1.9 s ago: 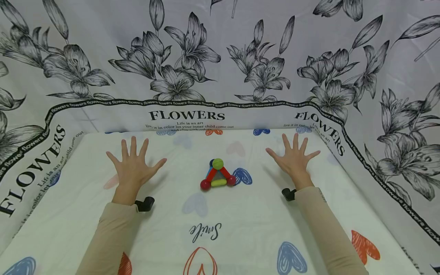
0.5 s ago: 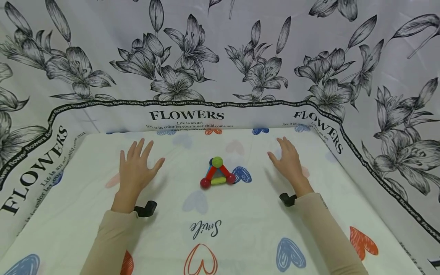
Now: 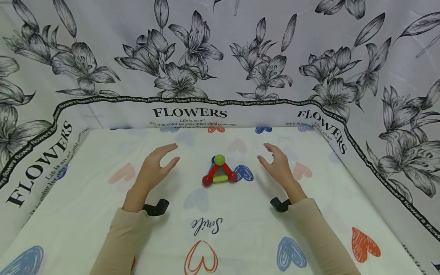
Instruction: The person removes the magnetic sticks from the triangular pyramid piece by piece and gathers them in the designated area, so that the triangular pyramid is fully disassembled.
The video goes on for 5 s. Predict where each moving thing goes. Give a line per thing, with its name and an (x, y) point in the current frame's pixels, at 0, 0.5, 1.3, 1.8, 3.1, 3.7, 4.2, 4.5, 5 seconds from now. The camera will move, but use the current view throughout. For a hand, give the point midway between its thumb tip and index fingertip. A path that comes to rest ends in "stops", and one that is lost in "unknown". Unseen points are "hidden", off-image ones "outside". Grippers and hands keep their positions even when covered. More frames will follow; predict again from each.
green magnetic ball: (219, 160) (219, 160) (219, 160) (220, 160) (212, 160) (204, 161) (197, 164) (193, 166) (189, 170)
red magnetic stick: (213, 170) (213, 170) (213, 170) (213, 170) (212, 174) (208, 173) (205, 175) (203, 176) (201, 178)
red magnetic stick: (227, 169) (227, 169) (227, 169) (227, 169) (230, 168) (234, 164) (238, 166) (241, 167) (244, 170)
left hand: (171, 153) (191, 155) (214, 158) (218, 162) (209, 162) (201, 163) (194, 164) (191, 166) (186, 171)
right hand: (257, 150) (242, 156) (219, 164) (216, 165) (221, 163) (228, 162) (235, 164) (240, 166) (243, 172)

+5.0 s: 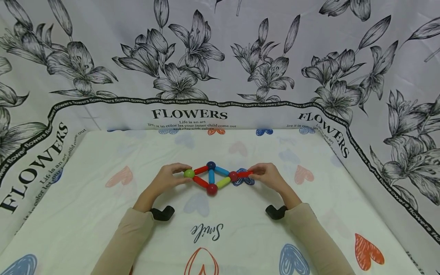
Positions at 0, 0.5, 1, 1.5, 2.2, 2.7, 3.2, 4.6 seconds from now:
right hand: (245, 175) (245, 180) (245, 179) (233, 169) (207, 164) (195, 164) (189, 170) (190, 169)

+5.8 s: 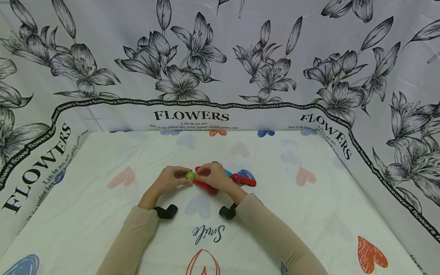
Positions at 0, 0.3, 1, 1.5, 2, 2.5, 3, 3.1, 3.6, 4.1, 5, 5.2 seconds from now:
green magnetic ball: (190, 176) (190, 177) (190, 177) (190, 176) (189, 175) (187, 166) (187, 159) (187, 158) (190, 153) stops
left hand: (187, 178) (187, 178) (186, 178) (187, 178) (185, 176) (182, 167) (182, 159) (182, 158) (185, 153) (186, 154) (181, 155) (181, 156)
right hand: (191, 176) (189, 180) (190, 181) (190, 184) (190, 185) (191, 185) (193, 184) (193, 184) (193, 184) (193, 183) (207, 170) (210, 166)

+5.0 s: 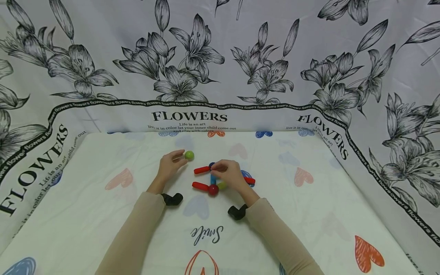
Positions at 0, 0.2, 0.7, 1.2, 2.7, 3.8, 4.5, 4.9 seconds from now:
red magnetic stick: (201, 170) (201, 170) (201, 170) (202, 169) (194, 171) (167, 168) (157, 167) (157, 167)
left hand: (180, 156) (179, 157) (189, 164) (197, 169) (191, 172) (163, 170) (153, 168) (151, 168)
right hand: (206, 171) (209, 167) (211, 163) (208, 165) stops

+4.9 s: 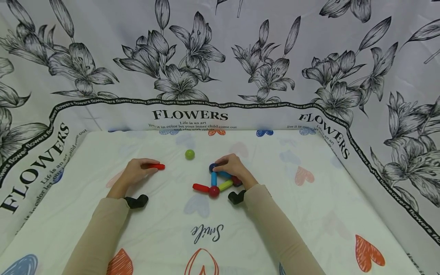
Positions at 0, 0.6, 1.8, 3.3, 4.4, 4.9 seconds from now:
left hand: (152, 167) (151, 166) (172, 174) (198, 190) (198, 191) (191, 190)
right hand: (209, 167) (208, 167) (210, 170) (207, 193) stops

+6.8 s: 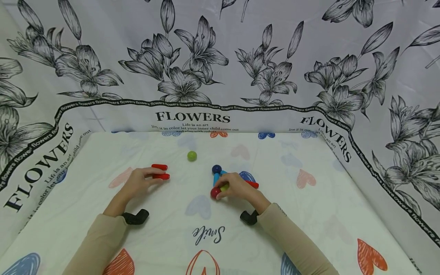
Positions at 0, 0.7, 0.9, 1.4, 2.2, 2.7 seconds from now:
left hand: (158, 178) (152, 176) (152, 176) (153, 176) (153, 175) (168, 177)
right hand: (209, 194) (209, 194) (209, 194) (210, 197) (212, 203) (214, 206)

